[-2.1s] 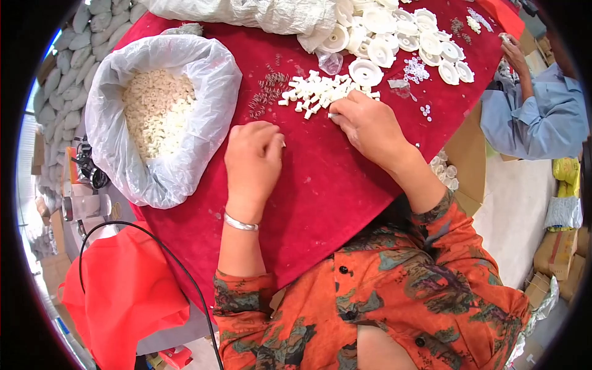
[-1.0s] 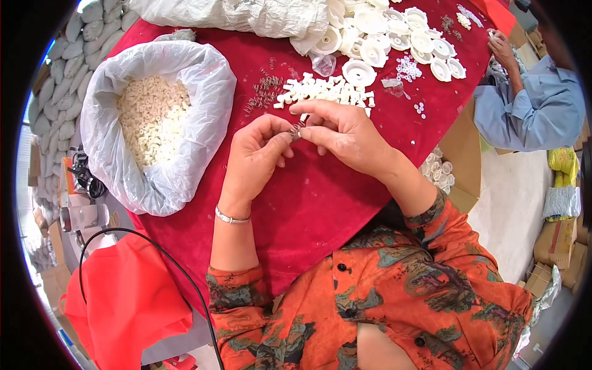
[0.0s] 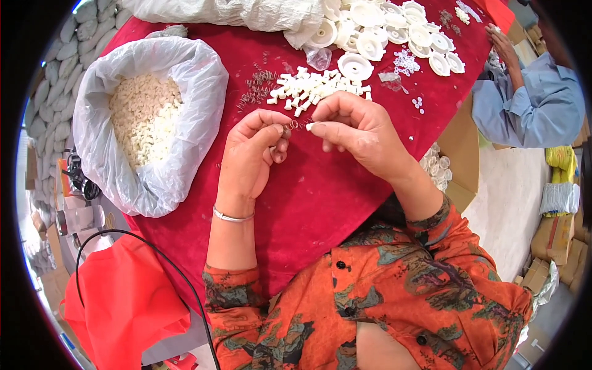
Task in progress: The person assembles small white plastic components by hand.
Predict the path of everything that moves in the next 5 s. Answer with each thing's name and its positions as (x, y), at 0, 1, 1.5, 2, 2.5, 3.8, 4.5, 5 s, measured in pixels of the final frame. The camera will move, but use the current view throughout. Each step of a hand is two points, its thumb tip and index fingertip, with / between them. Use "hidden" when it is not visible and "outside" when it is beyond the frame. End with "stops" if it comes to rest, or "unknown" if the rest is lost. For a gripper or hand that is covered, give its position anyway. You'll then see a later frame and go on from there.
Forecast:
white plastic peg: (310, 127) (302, 119) (282, 126) (266, 133) (252, 139) stops
small metal spring: (292, 125) (299, 123) (278, 130) (259, 136) (244, 142) stops
white plastic peg: hidden hidden hidden hidden (329, 111) (325, 122) (320, 137) hidden
small metal spring: hidden hidden (303, 123) hidden hidden (312, 127) (316, 139) hidden
left hand: (277, 128)/(285, 121) (295, 126)/(298, 122) (255, 129)/(254, 126) (294, 131)/(296, 122) (312, 126)/(310, 124) (302, 134)/(305, 126) (308, 138)/(314, 130) (315, 135)/(319, 127)
right hand: (317, 130)/(315, 123) (309, 129)/(302, 119) (316, 113)/(310, 98) (308, 114)/(305, 111) (336, 113)/(333, 112) (334, 116)/(322, 111) (325, 131)/(314, 122) (324, 122)/(320, 126)

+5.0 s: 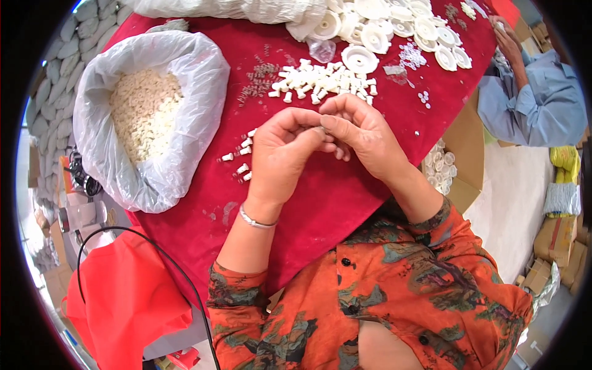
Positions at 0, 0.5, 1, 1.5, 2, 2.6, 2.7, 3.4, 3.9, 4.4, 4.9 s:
small metal spring: hidden hidden hidden (289, 108) (294, 122) (299, 132) (297, 131) (297, 109) (303, 110) (300, 113) (302, 116)
left hand: (317, 128)/(322, 121) (243, 128)/(241, 126) (243, 112)/(247, 109) (287, 117)/(283, 105) (283, 115)/(287, 112) (290, 118)/(296, 134) (289, 118)/(293, 135) (289, 114)/(290, 112) (295, 117)/(294, 113) (298, 120)/(301, 121) (285, 114)/(295, 123)
right hand: (327, 115)/(323, 119) (273, 97)/(271, 95) (283, 93)/(284, 89) (300, 108)/(299, 114) (306, 119)/(303, 119) (312, 123)/(307, 123) (314, 127)/(308, 121) (313, 113)/(311, 110) (310, 114)/(307, 116) (310, 115)/(305, 113) (324, 104)/(317, 92)

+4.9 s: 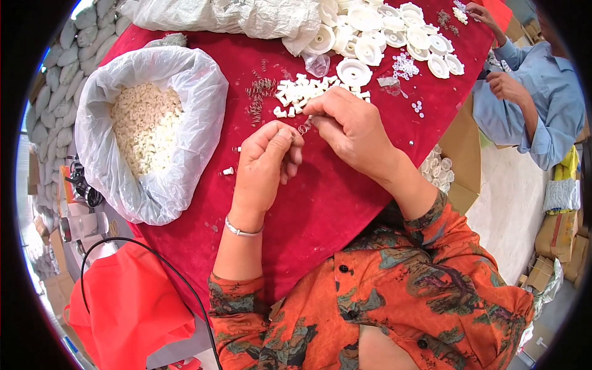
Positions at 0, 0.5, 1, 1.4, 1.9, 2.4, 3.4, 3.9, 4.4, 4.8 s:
small metal spring: (300, 130) (273, 133) (289, 132) (298, 141) (298, 142) (297, 140) hidden hidden hidden hidden
white plastic peg: hidden (311, 111) (309, 121) (307, 138) (305, 141) (305, 138) (244, 143) hidden hidden hidden
white plastic peg: hidden hidden hidden hidden hidden hidden hidden (287, 102) (295, 105) (300, 107)
small metal spring: hidden hidden hidden hidden hidden hidden hidden (254, 109) (287, 115) (290, 118)
left hand: (284, 129)/(293, 137) (268, 136)/(262, 134) (282, 138)/(276, 132) (295, 141)/(292, 135) (302, 143)/(302, 138) (305, 143)/(304, 135) (237, 134)/(233, 129) (253, 117)/(251, 115) (278, 124)/(281, 117) (282, 119)/(290, 114)
right hand: (321, 118)/(314, 107) (311, 122)/(312, 115) (319, 122)/(312, 119) (320, 139)/(311, 134) (315, 141)/(309, 129) (315, 134)/(313, 138) (294, 129)/(296, 121) (291, 108)/(297, 104) (297, 111)/(294, 107) (302, 115)/(299, 108)

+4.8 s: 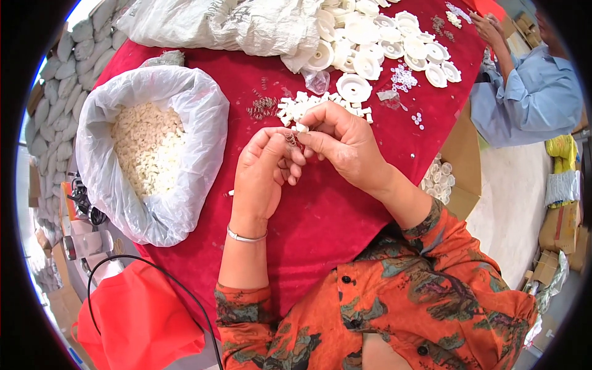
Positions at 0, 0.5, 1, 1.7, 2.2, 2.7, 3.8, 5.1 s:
white plastic peg: (302, 128) (308, 136) (311, 151) (318, 162) (290, 210) hidden hidden hidden
small metal spring: (291, 139) (286, 142) (302, 150) (308, 161) hidden hidden hidden hidden
small metal spring: hidden hidden hidden hidden hidden (301, 147) (305, 176) (313, 161)
left hand: (283, 141)/(291, 135) (279, 139)/(285, 138) (294, 152)/(298, 145) (316, 164)/(320, 158) (284, 214)/(285, 205) (300, 166)/(294, 144) (300, 171)/(303, 160) (312, 166)/(311, 157)
right hand: (304, 136)/(301, 129) (311, 145)/(313, 142) (320, 156)/(316, 154) (324, 156)/(328, 174) (320, 150)/(324, 145) (320, 154)/(319, 147) (322, 164)/(315, 165) (323, 157)/(322, 155)

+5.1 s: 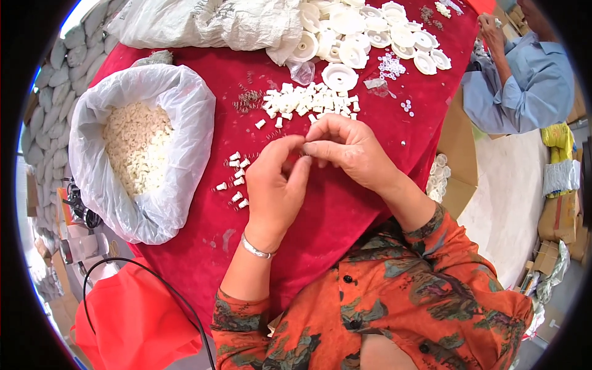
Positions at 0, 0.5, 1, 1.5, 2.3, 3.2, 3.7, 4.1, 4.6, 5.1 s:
white plastic peg: hidden hidden (299, 151) (297, 154) (284, 159) (295, 177) (301, 187) stops
small metal spring: (302, 151) (272, 146) (295, 161) (288, 160) (276, 165) (286, 182) (292, 191) stops
small metal spring: hidden hidden hidden hidden hidden hidden (296, 140) (294, 138) (308, 148) (303, 146)
left hand: (301, 157)/(299, 147) (262, 149)/(264, 145) (282, 159)/(285, 150) (297, 163)/(290, 153) (284, 159)/(277, 156) (302, 158)/(299, 149) (292, 148)/(293, 144) (290, 146)/(291, 141) (301, 148)/(306, 140) (299, 146)/(299, 140)
right hand: (311, 146)/(310, 144) (313, 119)/(310, 113) (308, 150)/(301, 147) (306, 156)/(299, 152) (303, 184)/(288, 151) (326, 127)/(322, 122) (319, 124)/(318, 116) (321, 135)/(312, 130) (315, 137)/(315, 136) (313, 137)/(312, 139)

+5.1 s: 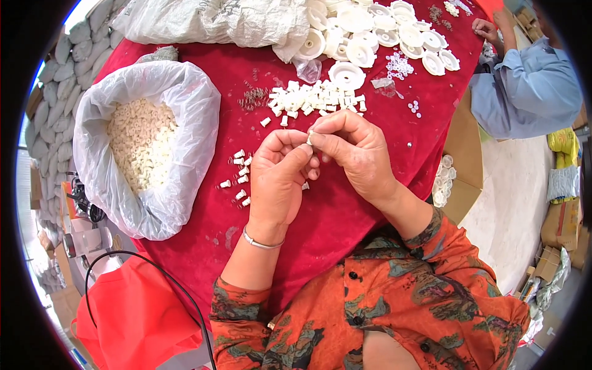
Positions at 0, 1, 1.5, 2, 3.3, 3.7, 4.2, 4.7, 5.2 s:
white plastic peg: (310, 140) (310, 179) stops
small metal spring: (308, 145) (300, 182) stops
white plastic peg: hidden hidden (311, 130) (307, 144) (313, 151) (310, 161) stops
small metal spring: hidden hidden (293, 143) (298, 145) (308, 153) (303, 159) (298, 166) stops
small metal spring: hidden hidden hidden hidden hidden hidden hidden (279, 131) (295, 139)
left hand: (304, 145)/(304, 139) (284, 151)/(283, 149) (287, 147)/(287, 144) (293, 147)/(298, 143) (310, 151)/(311, 145) (301, 161)/(301, 153) (275, 138)/(275, 134) (274, 133)/(275, 128) (291, 143)/(294, 138)
right hand: (318, 137)/(318, 138) (326, 120)/(327, 117) (319, 134)/(320, 128) (318, 144)/(315, 144) (325, 138)/(323, 156) (306, 125)/(308, 122) (302, 118)/(301, 116) (308, 121)/(309, 119) (308, 133)/(307, 129)

